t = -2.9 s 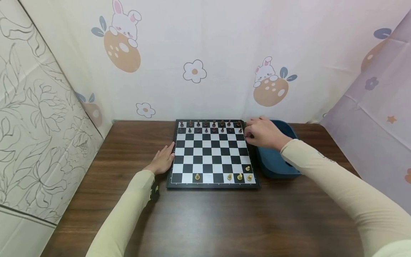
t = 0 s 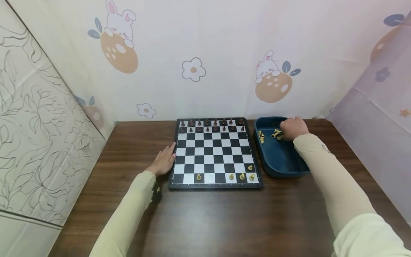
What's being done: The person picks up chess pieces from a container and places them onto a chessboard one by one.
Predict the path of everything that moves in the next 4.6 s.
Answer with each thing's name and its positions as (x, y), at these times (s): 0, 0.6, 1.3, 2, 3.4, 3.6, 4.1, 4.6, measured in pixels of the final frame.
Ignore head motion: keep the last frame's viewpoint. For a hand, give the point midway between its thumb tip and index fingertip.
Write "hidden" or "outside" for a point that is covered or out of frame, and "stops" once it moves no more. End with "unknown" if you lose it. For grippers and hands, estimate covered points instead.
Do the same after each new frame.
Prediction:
gold chess king: (281, 136) (279, 137) (256, 145) (231, 154) (220, 176) stops
right hand: (292, 136) (289, 136) (271, 136) (238, 155) (225, 176) (232, 170) (257, 144) (277, 129)

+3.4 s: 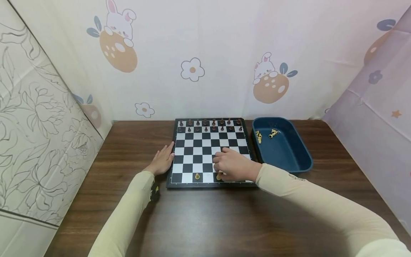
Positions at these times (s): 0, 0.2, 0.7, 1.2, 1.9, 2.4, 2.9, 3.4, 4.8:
gold chess queen: (272, 134) (272, 134) (272, 134) (272, 134) (272, 134) (272, 136) (273, 138) (273, 136) (246, 141)
right hand: (224, 175) (231, 169) (255, 143) (275, 129) (283, 133) (284, 135) (284, 135) (285, 135) (253, 139)

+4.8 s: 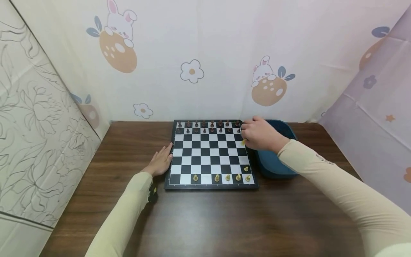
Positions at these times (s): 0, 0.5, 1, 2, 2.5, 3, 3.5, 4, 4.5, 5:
gold chess queen: (245, 142) (218, 160) (207, 175) stops
right hand: (252, 140) (225, 158) (212, 171) (222, 166) (245, 144) (263, 132) (267, 132) (267, 135) (267, 137) (268, 139)

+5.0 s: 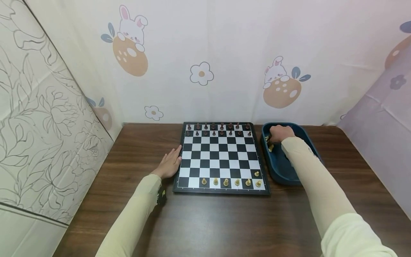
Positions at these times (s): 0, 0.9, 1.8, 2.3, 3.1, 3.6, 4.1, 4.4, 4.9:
gold chess pawn: (270, 141) (272, 142) (276, 137) (268, 140) (255, 151) (250, 165) (246, 171) stops
right hand: (280, 142) (282, 142) (285, 137) (276, 141) (259, 158) (253, 171) (250, 174) (250, 174) (256, 168)

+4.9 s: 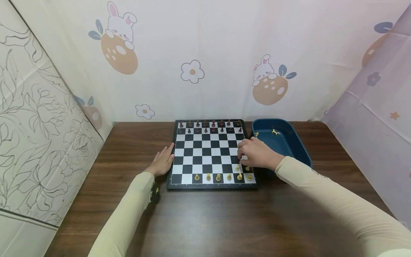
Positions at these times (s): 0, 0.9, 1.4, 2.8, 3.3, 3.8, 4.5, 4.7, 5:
gold chess knight: (262, 144) (262, 144) (262, 145) (262, 144) (262, 143) (261, 138) (245, 143) (237, 147) (224, 154)
right hand: (247, 163) (273, 141) (273, 146) (273, 145) (272, 142) (273, 138) (253, 143) (245, 147) (232, 153)

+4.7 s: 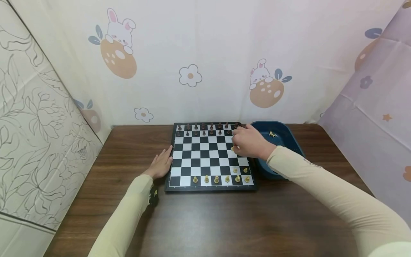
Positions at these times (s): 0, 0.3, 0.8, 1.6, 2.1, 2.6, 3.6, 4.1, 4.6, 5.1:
gold chess knight: (234, 149) (222, 156) (208, 162) (188, 176) hidden hidden (185, 178) stops
right hand: (242, 149) (230, 154) (215, 161) (194, 174) (192, 177) (190, 177) (228, 155) (259, 137) (268, 137) (264, 137)

